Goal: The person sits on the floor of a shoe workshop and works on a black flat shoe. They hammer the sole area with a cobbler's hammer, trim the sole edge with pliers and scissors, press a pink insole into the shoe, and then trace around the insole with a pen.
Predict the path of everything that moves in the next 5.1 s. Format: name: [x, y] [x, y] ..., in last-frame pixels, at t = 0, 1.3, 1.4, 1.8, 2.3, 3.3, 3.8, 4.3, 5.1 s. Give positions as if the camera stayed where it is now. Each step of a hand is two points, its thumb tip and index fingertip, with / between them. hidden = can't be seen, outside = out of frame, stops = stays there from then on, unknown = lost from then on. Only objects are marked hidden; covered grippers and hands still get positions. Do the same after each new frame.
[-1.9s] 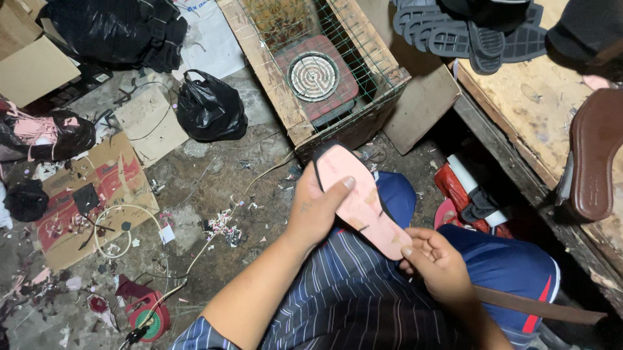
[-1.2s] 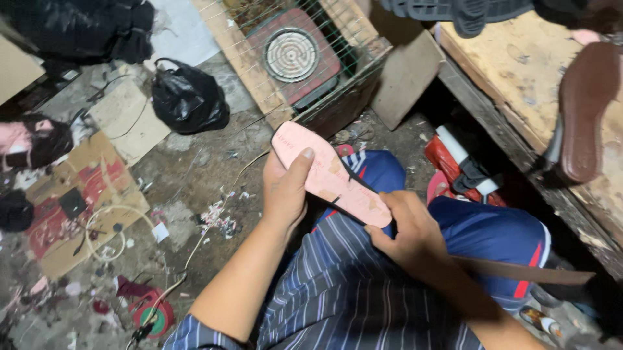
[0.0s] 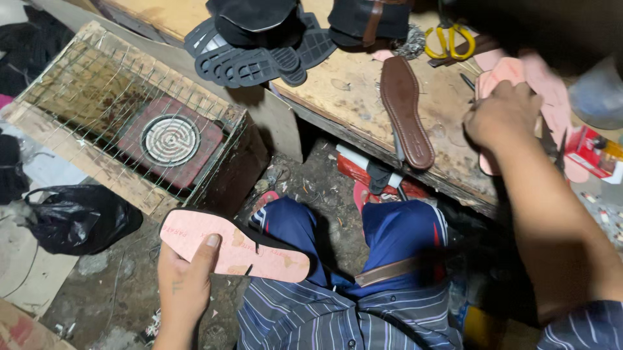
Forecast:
black flat shoe on a wooden last: [234, 239] [239, 243] [237, 243] [233, 253] [228, 257] [220, 254] [223, 254] [227, 254] [241, 278]
pink notched insole template: [234, 247] [231, 251] [229, 250] [218, 256] [210, 261] [199, 258] [204, 258] [459, 106] [445, 96]
black pen: [468, 83] [454, 61] [467, 50] [358, 232] [316, 231] [304, 252] [269, 256] hidden hidden
pink insole with red print: [501, 87] hidden hidden hidden hidden hidden hidden hidden [476, 133]
left hand: [212, 239]/[203, 228] [214, 243]/[202, 229] [213, 240]/[200, 226] [207, 240]/[196, 224] [208, 241]/[195, 227] [210, 240]/[195, 226] [202, 238]/[192, 222] [196, 244]/[196, 221] [178, 239]/[226, 228]
right hand: [468, 117]/[482, 107] [464, 69]/[462, 60] [468, 55]/[469, 39] [319, 226]/[309, 206] [280, 247]/[277, 235] [271, 263]/[268, 257] [276, 279]/[270, 239] [456, 123]/[466, 104] [419, 275]/[415, 264]

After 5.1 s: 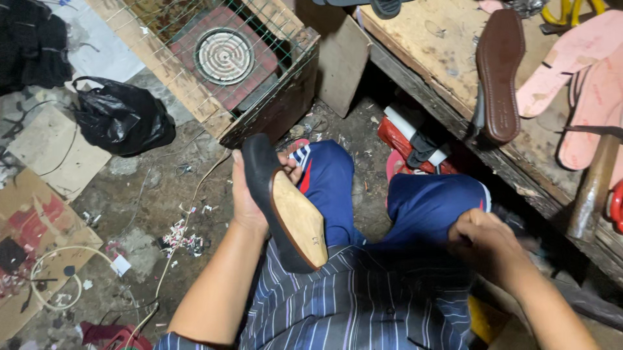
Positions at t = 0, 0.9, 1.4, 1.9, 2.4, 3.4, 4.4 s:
black flat shoe on a wooden last: [282, 206] [320, 199] [344, 203] [352, 203] [378, 212] [372, 195] [376, 199]
black and brown leather strap: hidden [429, 204] [342, 206] [350, 212] [370, 232] [373, 180] hidden
left hand: [231, 152]/[277, 154] [312, 184]/[328, 173] [321, 186]/[345, 177] [314, 193]/[339, 188] [341, 208]/[369, 200] [372, 220]/[368, 164] [372, 220]/[372, 175]
right hand: [453, 250]/[453, 239] [432, 188]/[421, 171] [383, 217]/[377, 200] [382, 219]/[370, 211] [392, 216]/[388, 194] [382, 179]/[377, 171] [391, 186]/[384, 179]

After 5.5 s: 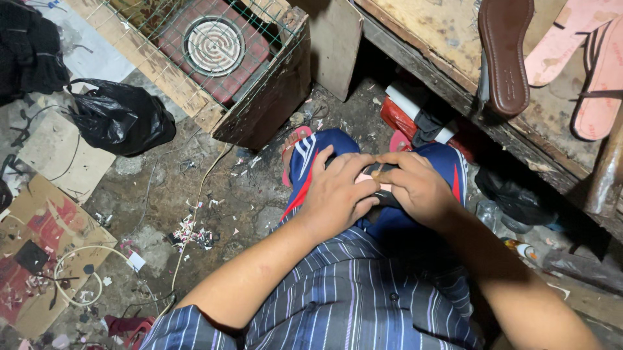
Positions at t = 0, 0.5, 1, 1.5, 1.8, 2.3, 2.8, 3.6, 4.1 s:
black flat shoe on a wooden last: [378, 185] [376, 185] [375, 185] [374, 187] [376, 187] [393, 181] [392, 179] [393, 174] [388, 177]
cobbler's hammer with wooden handle: [608, 163] [608, 163] [608, 163] [608, 163] [608, 163] [608, 163] outside [402, 202] [441, 190]
left hand: [374, 204]/[372, 188] [369, 196]/[365, 186] [366, 196]/[359, 187] [367, 198]/[361, 171] [366, 196]/[367, 168] [359, 180]/[365, 159] [370, 181]/[373, 160] [377, 193]/[373, 153] [376, 196]/[368, 152]
right hand: [390, 185]/[378, 176] [392, 184]/[377, 176] [390, 191]/[378, 176] [381, 197]/[377, 179] [376, 197]/[376, 182] [448, 167]/[446, 153] [602, 159]/outside [412, 227]/[420, 194] [437, 224]/[457, 185]

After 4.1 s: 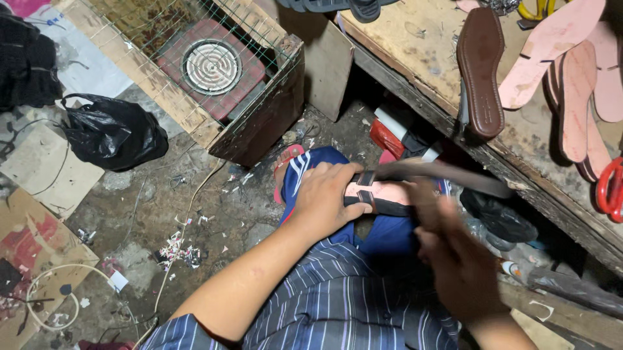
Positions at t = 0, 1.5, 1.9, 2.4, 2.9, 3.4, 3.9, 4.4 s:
black flat shoe on a wooden last: [380, 193] [390, 199] [395, 192] [362, 187] [387, 199] [419, 194] [415, 235] [422, 237]
black and brown leather strap: [366, 190] hidden [386, 206] [363, 184] [384, 212] [419, 232] [417, 278] [421, 283]
cobbler's hammer with wooden handle: [430, 204] [589, 153] outside outside stops
left hand: [369, 212]/[361, 170] [371, 228]/[376, 176] [381, 215]/[391, 166] [337, 166]/[383, 182] [376, 222]/[400, 202] [389, 212]/[382, 157] [384, 187]/[405, 156] [413, 231]/[423, 161]
right hand: [426, 239]/[444, 202] [555, 197]/[592, 174] [607, 195]/outside [511, 213]/[518, 203] [406, 225]/[418, 215] [430, 203]/[418, 171] [418, 204]/[393, 190] [400, 202]/[366, 196]

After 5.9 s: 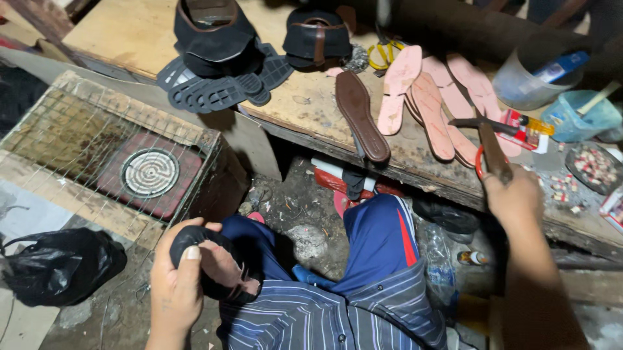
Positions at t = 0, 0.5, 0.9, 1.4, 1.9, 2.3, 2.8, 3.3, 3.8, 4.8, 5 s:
black flat shoe on a wooden last: [216, 262] [225, 262] [237, 255] [288, 249] [290, 254] [293, 256] [289, 253] [293, 258] [287, 232] [240, 259] [259, 266]
black and brown leather strap: [240, 284] [259, 284] [277, 285] [301, 286] [304, 292] [307, 296] [301, 293] [303, 295] [284, 281] [261, 264] [278, 271]
cobbler's hammer with wooden handle: [492, 151] [436, 146] stops
red-handled scissors: [483, 158] [489, 142] [499, 147] [348, 229] [319, 227] [320, 227] [318, 214] [313, 214] [318, 222] [490, 145] [489, 145]
left hand: [194, 247]/[200, 223] [216, 249]/[217, 224] [252, 264]/[243, 231] [297, 239]/[293, 229] [304, 239]/[296, 219] [310, 242]/[295, 221] [294, 235]/[292, 225] [296, 234]/[299, 219] [309, 239]/[279, 197] [187, 239]/[185, 230] [203, 234]/[196, 228]
right hand: [484, 177]/[508, 165] [478, 158]/[485, 157] [494, 158]/[499, 160] [347, 261]/[361, 215] [329, 250]/[344, 203] [330, 240]/[342, 212] [335, 228]/[342, 199] [327, 220]/[338, 210] [323, 238]/[337, 214] [485, 162]/[507, 158] [481, 163]/[498, 156]

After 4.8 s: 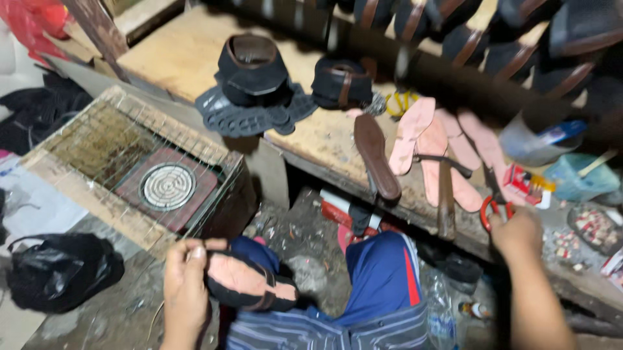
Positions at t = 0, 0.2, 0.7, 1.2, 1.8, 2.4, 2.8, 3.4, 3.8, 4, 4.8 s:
black flat shoe on a wooden last: [248, 282] [264, 292] [310, 258] hidden hidden hidden hidden hidden hidden hidden hidden
black and brown leather strap: [268, 290] [283, 299] [331, 263] hidden hidden hidden hidden hidden hidden hidden hidden
cobbler's hammer with wooden handle: [445, 192] [445, 192] [445, 192] [445, 192] [445, 192] [445, 192] [445, 192] [445, 192] [452, 189] [501, 185] [506, 198]
bare wooden shoe last: hidden hidden hidden hidden hidden hidden [444, 194] [322, 271] [324, 284] [318, 285] [336, 308]
left hand: [201, 256]/[201, 246] [215, 253]/[209, 246] [233, 222]/[240, 205] [265, 253]/[255, 231] [271, 249]/[264, 232] [271, 244]/[262, 233] [340, 267]/[329, 236] [293, 290]/[303, 253] [302, 302]/[306, 266] [292, 304]/[298, 268] [315, 327]/[314, 284]
right hand: [490, 213]/[512, 212] [487, 214]/[504, 209] [385, 259]/[359, 243] unknown

